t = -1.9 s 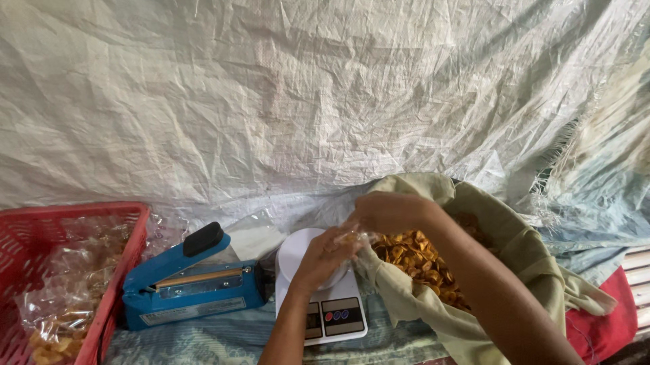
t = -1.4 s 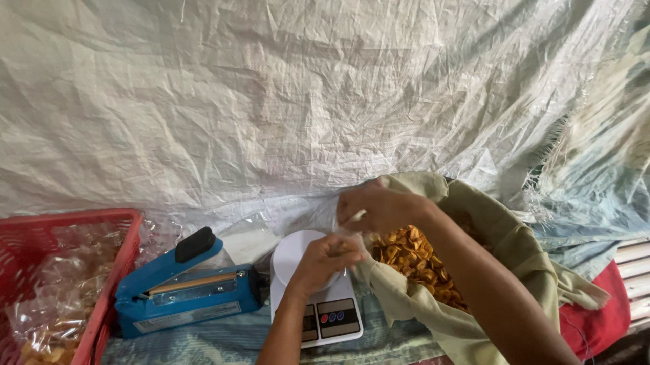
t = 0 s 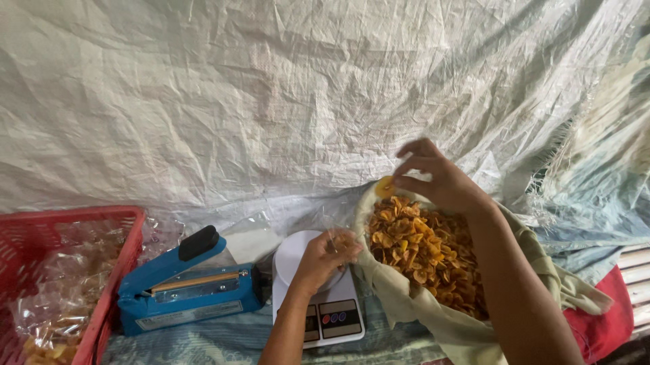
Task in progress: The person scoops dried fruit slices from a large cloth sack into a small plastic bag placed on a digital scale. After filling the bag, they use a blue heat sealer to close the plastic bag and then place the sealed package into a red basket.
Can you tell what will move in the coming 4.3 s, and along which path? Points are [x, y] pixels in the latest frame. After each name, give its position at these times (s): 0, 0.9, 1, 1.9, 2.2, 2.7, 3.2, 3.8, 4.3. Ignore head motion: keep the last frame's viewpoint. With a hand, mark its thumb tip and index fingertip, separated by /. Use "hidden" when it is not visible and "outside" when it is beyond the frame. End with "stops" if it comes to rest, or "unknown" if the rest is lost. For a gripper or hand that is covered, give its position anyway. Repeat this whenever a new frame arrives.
small clear plastic bag: [340, 235] [344, 231] [343, 232] [359, 232] [364, 227] [346, 231] [347, 232] [356, 231] [356, 228]
left hand: [357, 250]/[355, 237] [348, 238]/[353, 236] [351, 244]/[352, 235] [348, 239]/[354, 231] [346, 239]/[345, 216] [352, 245]/[355, 229] [354, 245]/[357, 237] [345, 236]/[356, 225] [358, 250]/[360, 237]
right hand: [396, 187]/[395, 181] [399, 238]/[396, 237] [394, 228]/[395, 231] [373, 216]/[375, 222] [368, 205]/[362, 208] [400, 214]/[395, 211] [399, 185]/[395, 182] [374, 209]/[366, 210] [373, 190]/[362, 187]

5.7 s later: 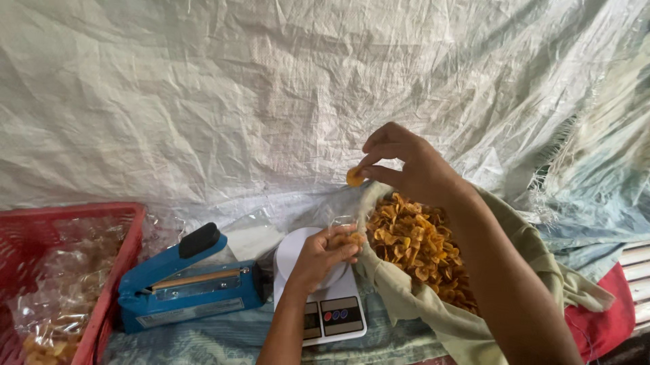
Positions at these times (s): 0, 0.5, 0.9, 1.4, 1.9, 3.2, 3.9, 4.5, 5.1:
right hand: [363, 173]/[361, 165] [345, 212]/[335, 209] [346, 204]/[339, 203] [411, 221]/[410, 220] [369, 184]/[372, 179] [384, 186]/[386, 189] [405, 210]/[396, 208] [401, 217]/[402, 217] [365, 203]/[360, 198]

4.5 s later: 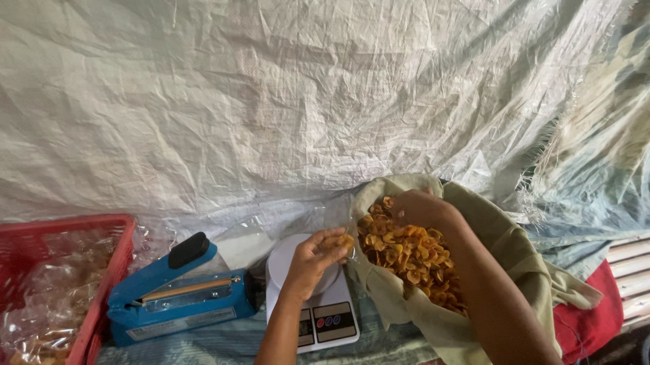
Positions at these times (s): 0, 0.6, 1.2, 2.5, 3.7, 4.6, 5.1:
left hand: [344, 249]/[344, 232] [350, 258]/[348, 236] [342, 245]/[341, 232] [345, 252]/[341, 230] [346, 251]/[342, 228] [349, 256]/[343, 227] [340, 245]/[337, 218]
right hand: [393, 224]/[394, 224] [356, 211]/[351, 207] [370, 197]/[371, 200] [387, 183]/[382, 177] [391, 201]/[399, 204] [356, 207]/[357, 204] [359, 221]/[360, 219]

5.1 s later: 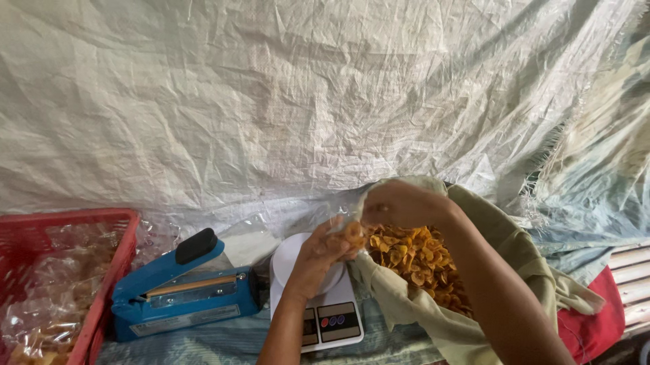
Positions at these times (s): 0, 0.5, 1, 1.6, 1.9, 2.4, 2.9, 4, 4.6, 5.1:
dried fruit slice: hidden hidden hidden [395, 194] [359, 200] hidden hidden hidden hidden hidden
left hand: [345, 243]/[341, 217] [353, 251]/[355, 240] [347, 245]/[345, 230] [349, 248]/[347, 233] [349, 251]/[348, 231] [346, 247]/[344, 227] [346, 249]/[349, 233] [345, 243]/[344, 226] stops
right hand: [365, 220]/[365, 218] [380, 217]/[370, 200] [407, 222]/[403, 220] [431, 196]/[405, 195] [364, 192]/[361, 191] [358, 213]/[351, 208] [377, 195]/[365, 188] [407, 207]/[402, 205] [395, 218]/[396, 221] [390, 190]/[386, 184]

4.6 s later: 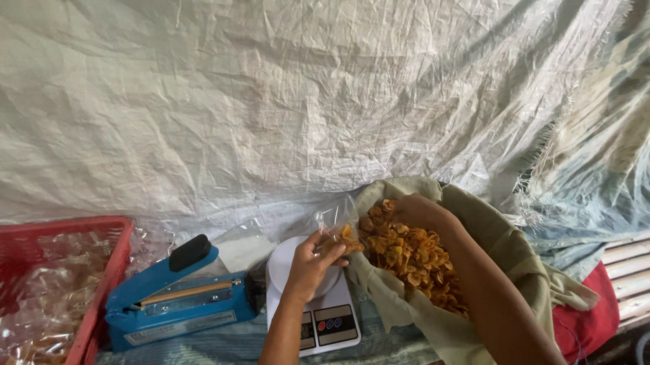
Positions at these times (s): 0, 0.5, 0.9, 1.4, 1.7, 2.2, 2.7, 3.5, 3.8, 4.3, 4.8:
small clear plastic bag: [340, 229] [341, 234] [342, 236] [344, 231] [339, 233] [329, 228] [326, 229] [328, 230] [331, 235] [334, 235] [346, 239]
dried fruit slice: hidden [376, 195] [345, 232] hidden hidden hidden hidden hidden hidden hidden hidden
right hand: [391, 220]/[392, 222] [386, 192]/[381, 186] [341, 219]/[342, 219] [343, 215]/[345, 210] [338, 217]/[340, 214] [386, 257]/[367, 215] [398, 248]/[382, 220] [390, 232]/[379, 218] [392, 202]/[393, 199] [348, 224]/[352, 226] [353, 215]/[356, 210]

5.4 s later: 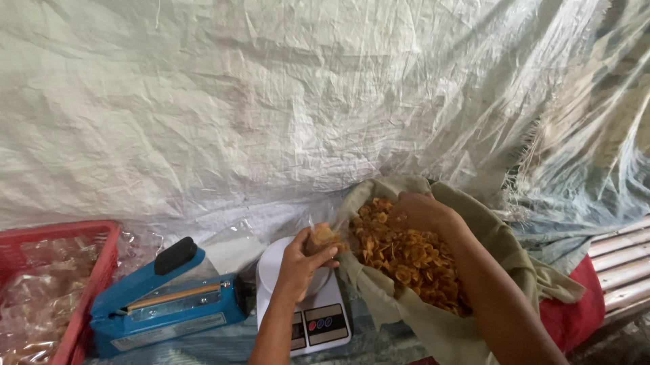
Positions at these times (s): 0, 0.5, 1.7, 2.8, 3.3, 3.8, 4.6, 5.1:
left hand: [334, 249]/[328, 226] [334, 248]/[329, 226] [326, 235]/[329, 224] [329, 242]/[327, 226] [328, 242]/[325, 227] [328, 240]/[325, 227] [336, 248]/[331, 228] [337, 249]/[335, 230]
right hand: [395, 226]/[392, 224] [391, 230]/[393, 226] [347, 223]/[350, 217] [410, 242]/[382, 207] [383, 257]/[357, 235] [412, 212]/[402, 204] [384, 198]/[386, 197] [336, 214]/[344, 215]

